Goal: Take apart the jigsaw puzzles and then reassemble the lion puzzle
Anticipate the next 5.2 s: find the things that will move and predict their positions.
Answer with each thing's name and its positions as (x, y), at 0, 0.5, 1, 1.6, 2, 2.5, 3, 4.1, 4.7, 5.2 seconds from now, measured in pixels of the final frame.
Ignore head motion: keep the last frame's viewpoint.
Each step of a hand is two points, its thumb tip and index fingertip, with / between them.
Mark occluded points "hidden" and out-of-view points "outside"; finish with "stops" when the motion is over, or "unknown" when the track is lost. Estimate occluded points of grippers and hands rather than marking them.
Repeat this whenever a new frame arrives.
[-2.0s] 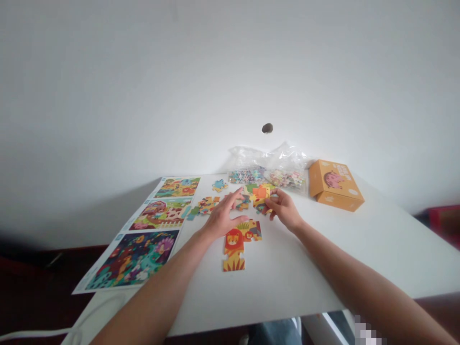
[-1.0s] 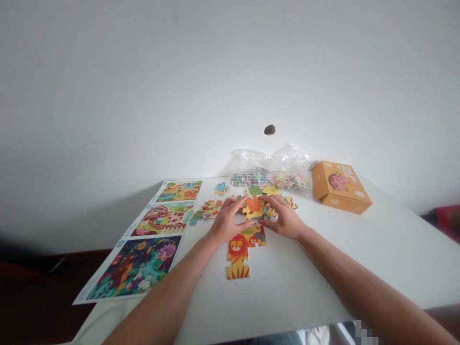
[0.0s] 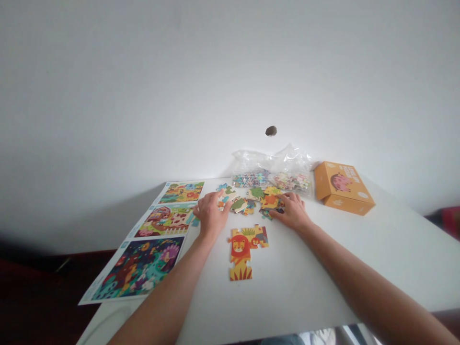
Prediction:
orange and yellow puzzle piece: (270, 201) (270, 201) (270, 201) (270, 198) (274, 193) (253, 213) (258, 207) (242, 206) stops
left hand: (229, 202)/(224, 192) (238, 212)/(241, 199) (229, 207)/(225, 195) (237, 213)/(240, 196) (238, 213)/(238, 202) (235, 210)/(233, 201) (229, 207)/(229, 200) (244, 216)/(245, 203) (243, 213)/(244, 205) (246, 218)/(248, 208)
right hand: (270, 211)/(274, 195) (270, 210)/(275, 196) (270, 210)/(274, 196) (271, 208)/(276, 193) (272, 202)/(279, 188) (257, 229)/(256, 207) (261, 219)/(262, 201) (262, 217)/(263, 197) (267, 212)/(261, 198) (269, 212)/(258, 203)

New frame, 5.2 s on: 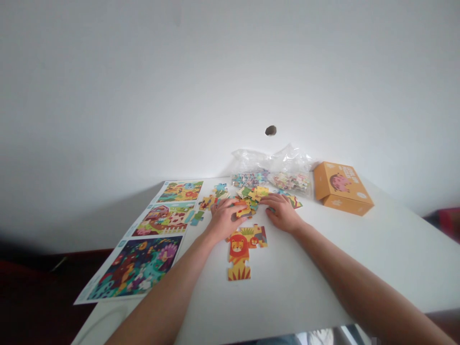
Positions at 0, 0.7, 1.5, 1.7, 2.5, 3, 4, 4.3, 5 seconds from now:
orange and yellow puzzle piece: (242, 208) (254, 204) (253, 207) (253, 207) (252, 206) (252, 206) (254, 206) (261, 198) (254, 241)
left hand: (245, 217)/(247, 208) (252, 226)/(250, 196) (248, 217)/(248, 196) (248, 217)/(248, 197) (248, 216)/(248, 196) (248, 216)/(247, 196) (248, 217)/(246, 195) (247, 222)/(238, 190) (246, 214)/(249, 207)
right hand: (268, 212)/(257, 203) (262, 206)/(262, 200) (263, 207)/(260, 200) (262, 208)/(260, 200) (263, 207)/(261, 198) (262, 217)/(258, 197) (261, 219)/(259, 199) (264, 212)/(267, 194) (264, 261)/(259, 234)

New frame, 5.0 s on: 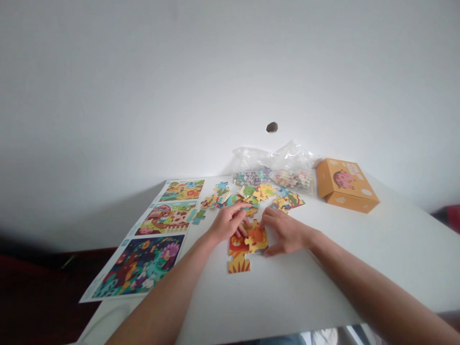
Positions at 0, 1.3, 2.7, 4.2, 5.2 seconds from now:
orange and yellow puzzle piece: (257, 239) (257, 251) (258, 252) (259, 257) (260, 257)
left hand: (249, 212)/(251, 205) (254, 234)/(257, 237) (247, 245)/(250, 246) (249, 246)/(252, 246) (247, 237)/(251, 233)
right hand: (267, 259)/(262, 232) (267, 274)/(259, 241) (267, 273)/(258, 241) (275, 255)/(262, 256) (276, 256)/(264, 257)

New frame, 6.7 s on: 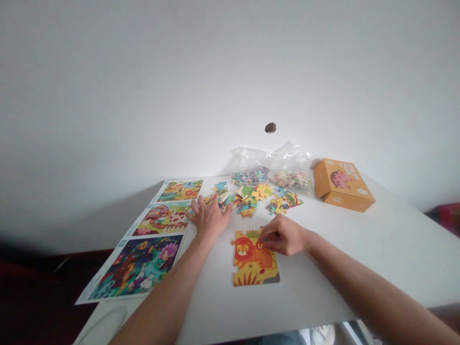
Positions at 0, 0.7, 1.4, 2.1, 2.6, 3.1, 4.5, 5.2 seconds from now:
left hand: (229, 203)/(217, 195) (229, 206)/(212, 193) (235, 210)/(221, 196) (241, 218)/(249, 213) (240, 217)/(246, 211) (240, 217)/(243, 207) (242, 215)/(242, 206) (230, 209)/(228, 197)
right hand: (267, 246)/(260, 246) (264, 237)/(256, 238) (268, 225)/(261, 226) (279, 206)/(274, 203) (287, 207)/(277, 201) (278, 206)/(275, 200) (263, 214)/(256, 202) (272, 207)/(271, 196)

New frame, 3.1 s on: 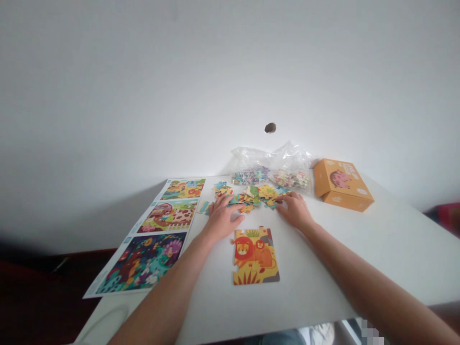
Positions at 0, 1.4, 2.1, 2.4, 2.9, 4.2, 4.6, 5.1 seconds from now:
left hand: (242, 216)/(244, 206) (243, 214)/(244, 205) (232, 208)/(229, 197) (231, 205)/(228, 195) (241, 209)/(240, 195) (247, 221)/(250, 210) (234, 209)/(232, 201) (249, 222)/(254, 210)
right hand: (278, 206)/(276, 200) (265, 213)/(257, 201) (273, 206)/(272, 195) (274, 206)/(271, 195) (260, 212)/(255, 199) (259, 219)/(254, 206) (280, 201)/(277, 197) (273, 211)/(259, 200)

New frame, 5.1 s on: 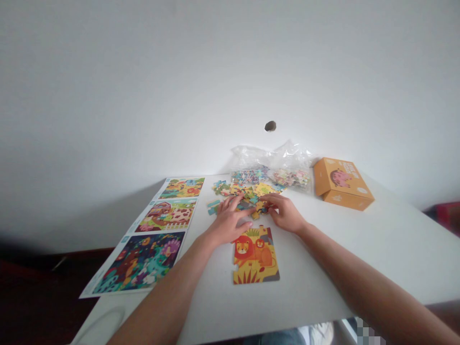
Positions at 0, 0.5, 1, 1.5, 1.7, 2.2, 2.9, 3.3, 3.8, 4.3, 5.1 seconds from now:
left hand: (249, 221)/(254, 209) (242, 213)/(245, 204) (245, 219)/(248, 205) (244, 216)/(242, 206) (244, 215)/(245, 205) (245, 213)/(237, 194) (239, 212)/(237, 194) (240, 209)/(237, 192) (244, 217)/(246, 198) (244, 212)/(245, 200) (237, 207)/(237, 200)
right hand: (273, 209)/(259, 199) (270, 210)/(265, 201) (266, 216)/(251, 214) (264, 206)/(264, 194) (259, 212)/(257, 200) (260, 200)/(259, 195) (255, 207)/(253, 198) (251, 212)/(247, 197) (251, 211)/(245, 196) (249, 211)/(243, 197) (253, 204)/(250, 201)

